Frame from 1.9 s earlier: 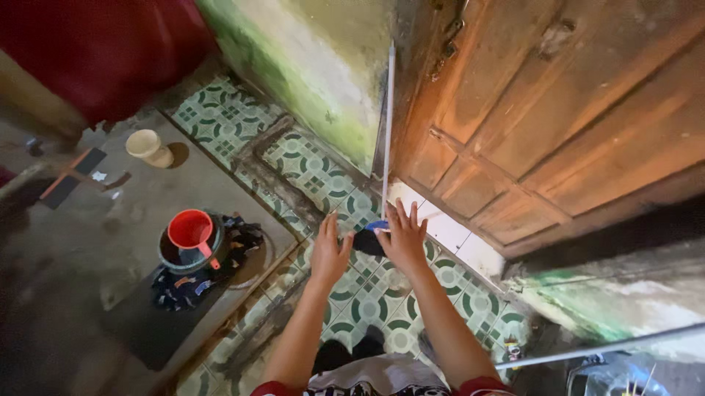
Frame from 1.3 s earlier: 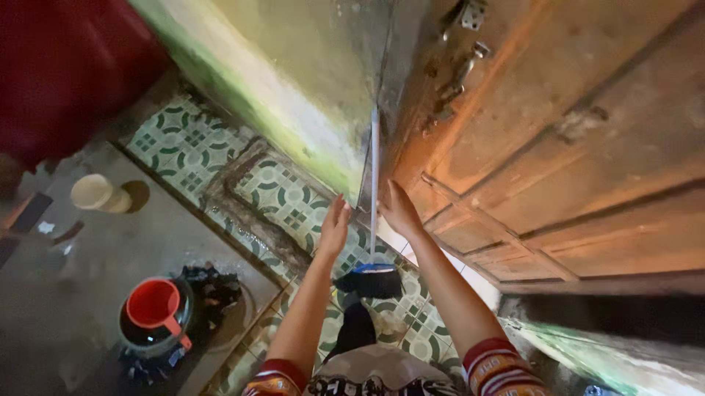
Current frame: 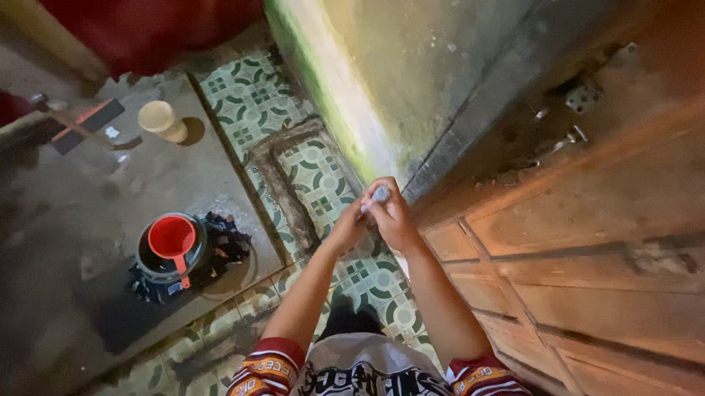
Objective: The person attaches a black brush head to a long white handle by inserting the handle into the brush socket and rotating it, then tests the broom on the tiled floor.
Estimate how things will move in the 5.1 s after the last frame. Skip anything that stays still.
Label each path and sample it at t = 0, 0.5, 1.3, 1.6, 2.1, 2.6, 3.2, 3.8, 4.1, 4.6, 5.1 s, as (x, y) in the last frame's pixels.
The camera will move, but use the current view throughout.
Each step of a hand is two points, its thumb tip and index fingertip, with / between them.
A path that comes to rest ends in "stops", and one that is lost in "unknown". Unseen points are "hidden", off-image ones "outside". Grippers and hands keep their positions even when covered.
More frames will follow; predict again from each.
broom with black and blue head and white handle: (367, 208) (335, 230) (301, 172) (302, 144) (305, 151) (312, 166) (330, 208) (345, 257) (354, 314) (358, 342) (351, 351)
left hand: (368, 218)/(374, 197) (348, 228)/(346, 213) (302, 158)/(298, 162) (307, 157)/(311, 163) (299, 138)/(307, 147) (317, 169)/(322, 179) (336, 225)/(339, 238) (356, 293)/(352, 311) (383, 350)/(374, 367) (368, 381)/(363, 394) outside
right hand: (368, 200)/(371, 190) (323, 219)/(335, 224) (304, 190)/(305, 183) (313, 175)/(307, 166) (317, 176)/(314, 173) (327, 197)/(324, 193) (338, 235)/(332, 230) (348, 281)/(345, 270) (351, 325)/(346, 321) (348, 366)/(347, 359) (345, 346)/(346, 337)

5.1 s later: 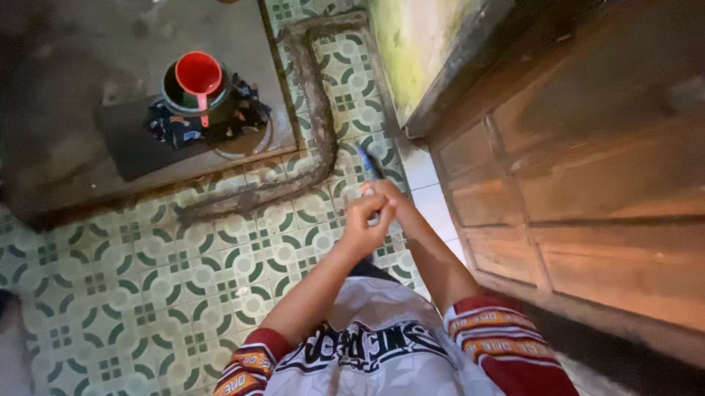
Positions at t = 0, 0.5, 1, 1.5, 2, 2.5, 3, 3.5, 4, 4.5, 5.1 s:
broom with black and blue head and white handle: (371, 188) (331, 214) (363, 238) (375, 230) (390, 239) (439, 243) (421, 225) (398, 226) (384, 144) (386, 167) (390, 156)
left hand: (392, 203)/(381, 216) (362, 236)/(353, 241) (351, 253)/(340, 261) (370, 259)/(355, 266) (408, 272)/(392, 278) (427, 282)/(422, 288) (430, 279)/(419, 288) (400, 266)/(393, 274) (378, 196)/(374, 207) (365, 166)/(356, 177) (371, 166)/(367, 170)
right hand: (361, 197)/(362, 192) (327, 225)/(326, 225) (340, 245)/(351, 243) (365, 237)/(366, 232) (373, 236)/(368, 231) (418, 241)/(418, 243) (394, 229)/(394, 228) (373, 239)/(375, 237) (364, 173)/(363, 167) (365, 188)/(368, 186) (368, 175)/(369, 173)

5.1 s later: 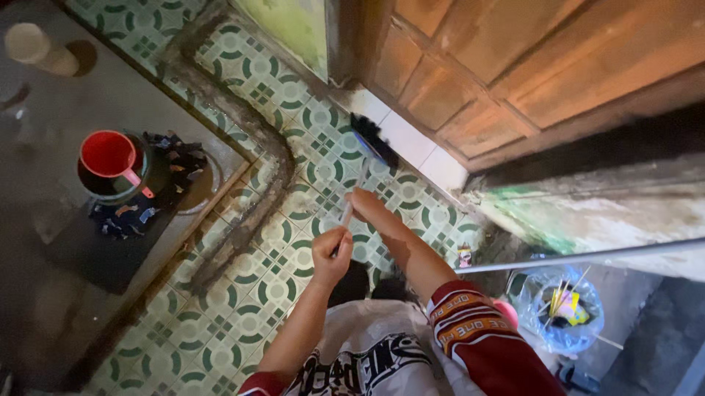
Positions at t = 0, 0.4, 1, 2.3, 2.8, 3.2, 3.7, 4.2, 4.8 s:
broom with black and blue head and white handle: (357, 187) (393, 208) (428, 215) (385, 228) (343, 279) (355, 276) (318, 303) (336, 292) (336, 210)
left hand: (348, 234)/(347, 239) (387, 254)/(377, 270) (443, 260)/(431, 273) (386, 283)/(386, 290) (380, 341)/(372, 358) (370, 324)/(364, 337) (344, 370)/(341, 384) (335, 330)/(334, 343) (346, 279)/(346, 287)
right hand: (349, 206)/(349, 203) (377, 221)/(381, 219) (403, 227)/(401, 224) (367, 233)/(371, 242) (343, 275)/(336, 273) (349, 277)/(348, 275) (320, 295)/(314, 295) (326, 299)/(327, 296) (327, 218)/(324, 207)

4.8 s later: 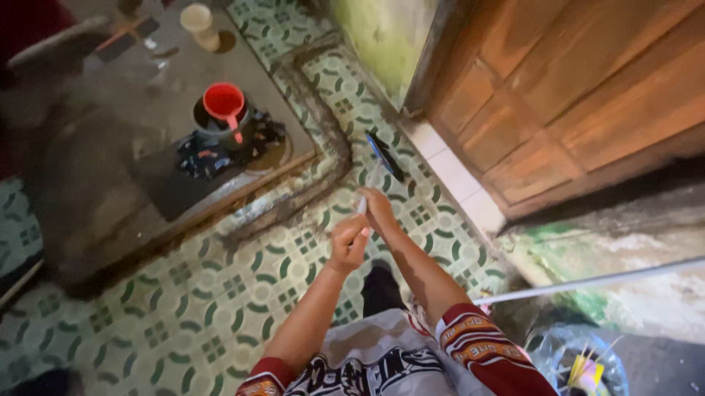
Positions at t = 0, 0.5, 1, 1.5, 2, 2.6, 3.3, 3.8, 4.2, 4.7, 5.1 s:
broom with black and blue head and white handle: (371, 186) (367, 195) (347, 186) (316, 229) (308, 215) (313, 226) (389, 229) (463, 240) (487, 247) (525, 260) (559, 273)
string mop with green clamp and long gray handle: (584, 283) (584, 283) (584, 283) (584, 283) (584, 283) (584, 283) (584, 283) (584, 283) (584, 283) outside outside
left hand: (364, 228)/(360, 237) (364, 208)/(358, 217) (356, 188)/(356, 194) (298, 231)/(292, 241) (288, 232)/(280, 244) (328, 248)/(316, 256) (406, 236)/(408, 236) (524, 237)/(530, 234) (581, 254)/(581, 250) (569, 256)/(568, 256) (574, 278)/(582, 273)
right hand: (357, 200)/(357, 191) (350, 217)/(359, 209) (347, 197)/(343, 201) (292, 243)/(293, 238) (301, 233)/(299, 227) (308, 239)/(309, 236) (381, 238)/(381, 232) (535, 252)/(544, 243) (591, 271)/(602, 273) (582, 259)/(580, 263) (614, 270)/(610, 273)

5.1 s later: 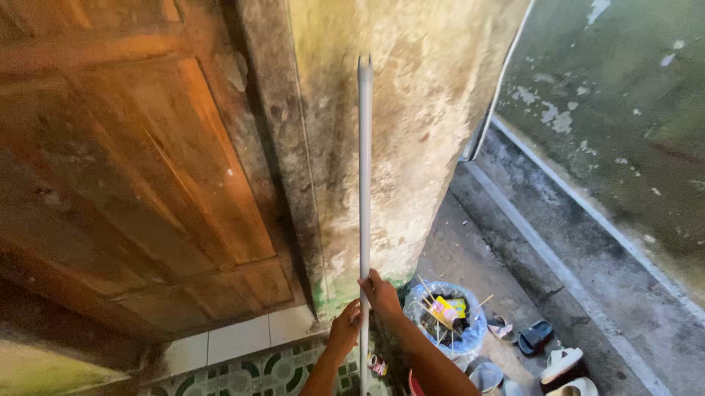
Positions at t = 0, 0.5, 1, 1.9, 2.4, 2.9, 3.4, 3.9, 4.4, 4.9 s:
broom with black and blue head and white handle: (355, 320) (358, 327) (394, 272) (458, 191) (438, 207) (414, 222) (375, 275) (370, 285) (372, 289) (380, 308)
string mop with green clamp and long gray handle: (365, 253) (368, 216) (407, 146) (524, 34) (486, 72) (403, 169) stops
small pink and yellow wrapper: (377, 364) (377, 364) (377, 364) (377, 364) (377, 364) (377, 364) (377, 364) (377, 364) (377, 364) (401, 285)
left hand: (362, 311)/(362, 296) (369, 263)/(368, 260) (406, 185)/(404, 183) (492, 89)/(485, 85) (445, 115)/(439, 114) (414, 155)/(402, 178) (379, 248)/(377, 269) (397, 307)/(398, 324) (403, 328)/(402, 345) (402, 345)/(406, 353)
right hand: (361, 281)/(367, 279) (371, 287)/(366, 271) (400, 222)/(394, 228) (482, 105)/(475, 114) (448, 125)/(456, 111) (402, 224)/(393, 201) (365, 283)/(362, 272) (376, 308)/(370, 303) (380, 318)/(369, 311) (387, 334)/(380, 333)

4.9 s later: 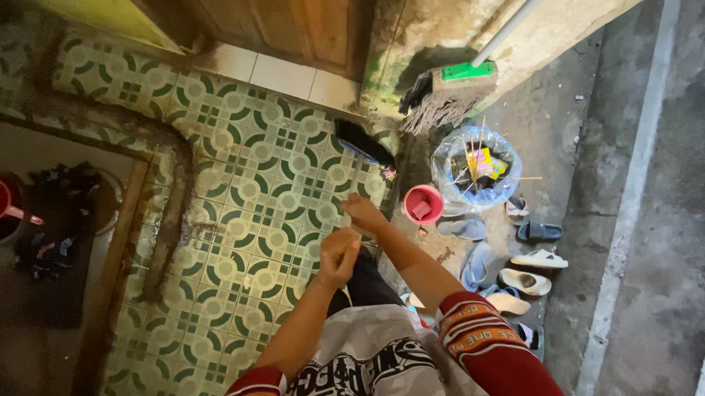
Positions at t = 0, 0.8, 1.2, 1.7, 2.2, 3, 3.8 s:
broom with black and blue head and white handle: (354, 189) (363, 194) (379, 181) (373, 177) (355, 214) (319, 245) (313, 244)
small pink and yellow wrapper: (388, 173) (380, 187) (381, 188) (375, 193) (369, 199) (312, 234) (280, 234)
left hand: (355, 240)/(355, 247) (371, 246)/(361, 259) (380, 238)/(369, 254) (388, 249)/(372, 261) (378, 263)/(362, 271) (321, 306)/(320, 308) (305, 298)/(292, 306)
right hand: (350, 211)/(344, 207) (364, 219)/(356, 214) (370, 217)/(369, 212) (368, 212)/(368, 207) (356, 232)/(353, 224) (321, 259)/(320, 247) (313, 256)/(312, 243)

